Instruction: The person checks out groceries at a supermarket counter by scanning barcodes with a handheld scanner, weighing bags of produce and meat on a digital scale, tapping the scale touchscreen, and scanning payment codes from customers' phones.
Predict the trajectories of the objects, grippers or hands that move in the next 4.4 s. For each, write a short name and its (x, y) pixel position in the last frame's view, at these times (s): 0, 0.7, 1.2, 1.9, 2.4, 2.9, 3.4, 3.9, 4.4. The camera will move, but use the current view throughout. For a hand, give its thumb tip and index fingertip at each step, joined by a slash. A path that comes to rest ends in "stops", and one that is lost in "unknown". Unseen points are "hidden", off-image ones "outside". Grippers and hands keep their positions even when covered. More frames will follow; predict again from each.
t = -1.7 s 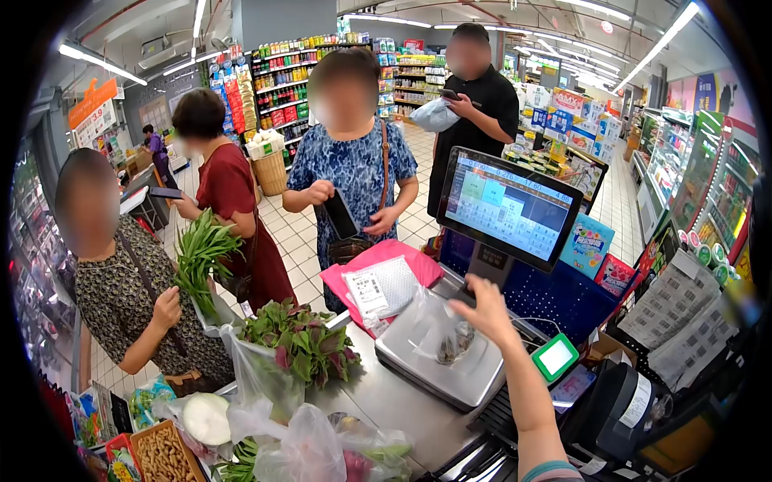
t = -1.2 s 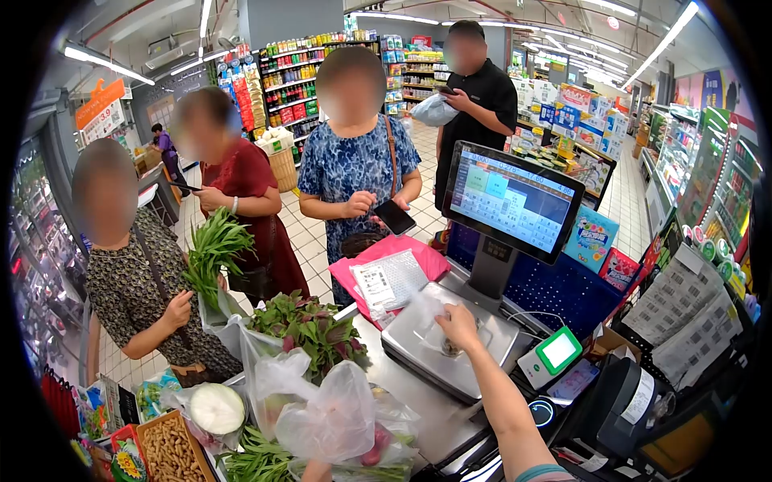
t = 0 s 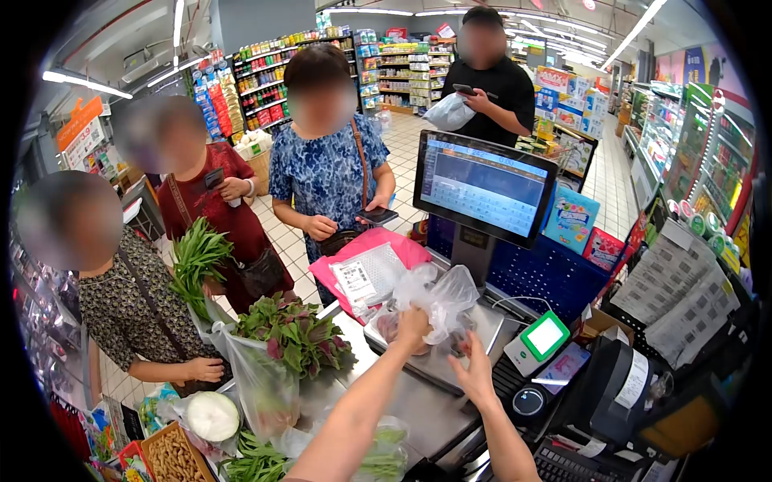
green and white payment code scanner: (538, 342) (538, 342) (538, 342) (538, 342) (538, 342) (538, 342) (540, 341) (485, 333) (456, 319)
left hand: (433, 322)/(424, 316) (417, 404)/(416, 385) outside/(447, 476) outside outside (445, 451)/(443, 429) (545, 362)/(517, 329) (474, 360)/(460, 314) (439, 327)/(441, 309)
right hand: (451, 359)/(467, 334) outside outside outside (470, 465)/(485, 456) (479, 435)/(498, 432) outside/(464, 471) outside/(447, 479) outside/(430, 481)

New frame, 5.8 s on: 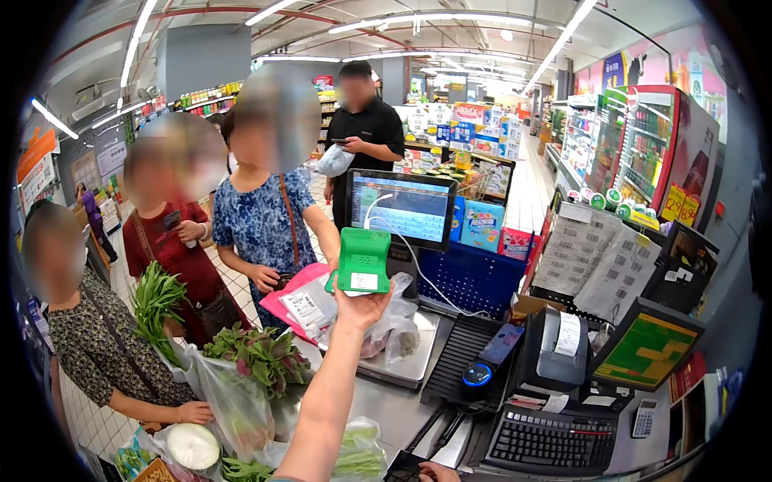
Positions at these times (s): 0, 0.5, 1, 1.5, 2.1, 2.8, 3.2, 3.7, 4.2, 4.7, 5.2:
green and white payment code scanner: (363, 261) (472, 278) (475, 320) stops
left hand: (342, 270)/(374, 269) (471, 296)/(444, 280) (477, 334)/(448, 311) outside outside/(535, 481) outside outside (515, 479)/(503, 473) (527, 431)/(512, 419) outside (327, 481)/(316, 461)
right hand: (420, 475)/(421, 464) (426, 474)/(428, 465) outside (598, 472)/(607, 466) (593, 478)/(609, 464) (603, 474)/(617, 460) outside outside/(558, 481) outside outside (355, 471)/(349, 459)

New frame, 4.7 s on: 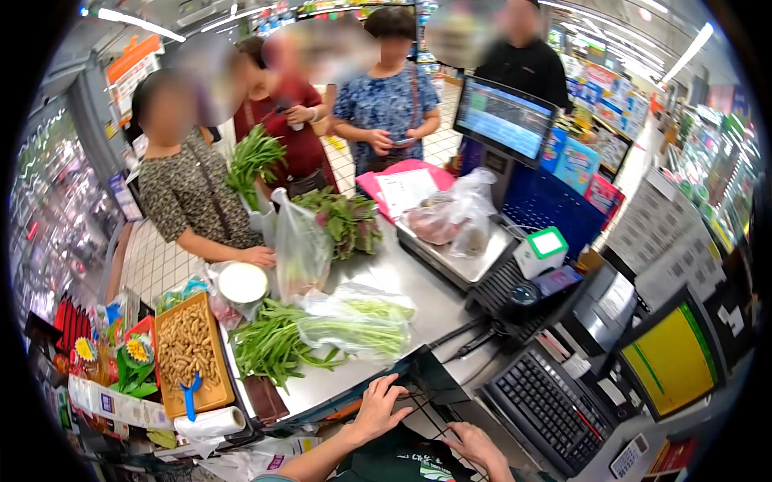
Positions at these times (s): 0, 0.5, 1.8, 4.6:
bagged pale green gourd: (368, 307) (368, 307) (377, 285) (455, 213)
left hand: (410, 408)/(405, 390) (345, 344)/(346, 320) (375, 302)/(371, 298) unknown
right hand: (444, 440)/(449, 426) (374, 336)/(376, 324) (380, 310)/(396, 304) unknown

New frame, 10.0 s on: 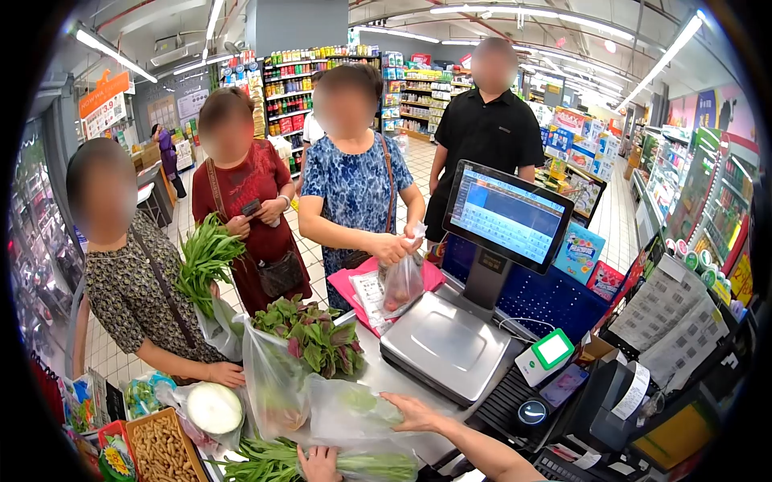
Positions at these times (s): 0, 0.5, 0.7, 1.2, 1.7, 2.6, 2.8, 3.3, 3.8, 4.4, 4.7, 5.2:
bagged pale green gourd: (362, 405) (398, 416) (390, 384) (469, 352) (462, 332) (452, 338) (452, 338) (452, 338) (452, 338) (448, 332) (443, 333) (372, 405)
pink padded mailer with white label: (375, 293) (375, 293) (375, 293) (375, 293) (384, 288) (389, 282) (389, 277) (391, 269) (370, 250) (370, 250) hidden hidden
left hand: (330, 465)/(332, 446) (382, 432)/(380, 399) (389, 420)/(376, 398) (416, 338)/(411, 325) (400, 301)/(397, 312) (395, 303)/(392, 312) (397, 302)/(394, 312) (396, 305)/(392, 313) (383, 407)/(380, 390) (355, 460)/(347, 441) (363, 461)/(355, 441) (340, 479)/(331, 461)
right hand: (393, 427)/(381, 393) (409, 433)/(389, 400) (413, 406)/(430, 375) (454, 366)/(471, 354) (450, 344)/(472, 330) (468, 297)/(494, 264) (477, 273)/(500, 241) (464, 248)/(477, 217) (446, 278)/(468, 239) (433, 342)/(465, 316) (434, 352)/(454, 327) (381, 432)/(364, 407)

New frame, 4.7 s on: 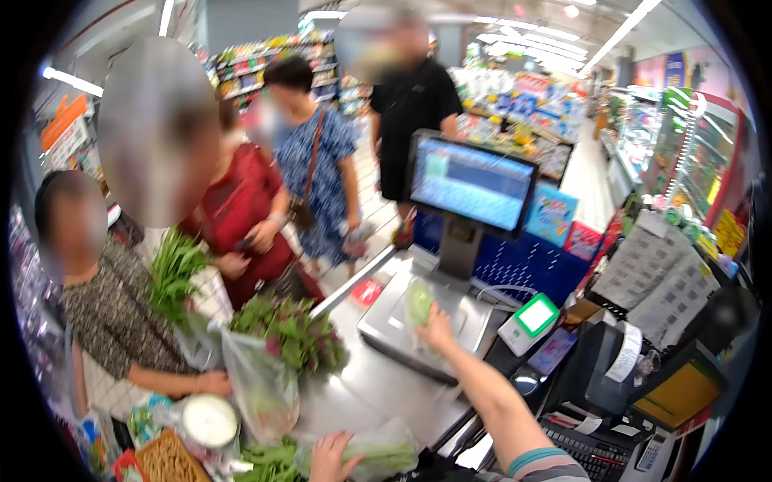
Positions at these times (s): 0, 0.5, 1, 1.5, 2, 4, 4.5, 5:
bagged pale green gourd: (421, 311) (360, 395) (368, 391) (368, 391) (369, 388) hidden (377, 453) (377, 453)
bunch of long leafy greens in a clear bag: (308, 462) (293, 468) (318, 442) (416, 293) (420, 304) hidden (435, 316) (330, 429)
left hand: (359, 454)/(348, 434) (340, 475)/(327, 458) outside outside/(350, 471) (403, 394)/(397, 365) unknown
right hand: (414, 332)/(432, 304) (372, 421)/(351, 398) (374, 433)/(345, 408) (440, 315)/(452, 297) (430, 330)/(450, 310) unknown

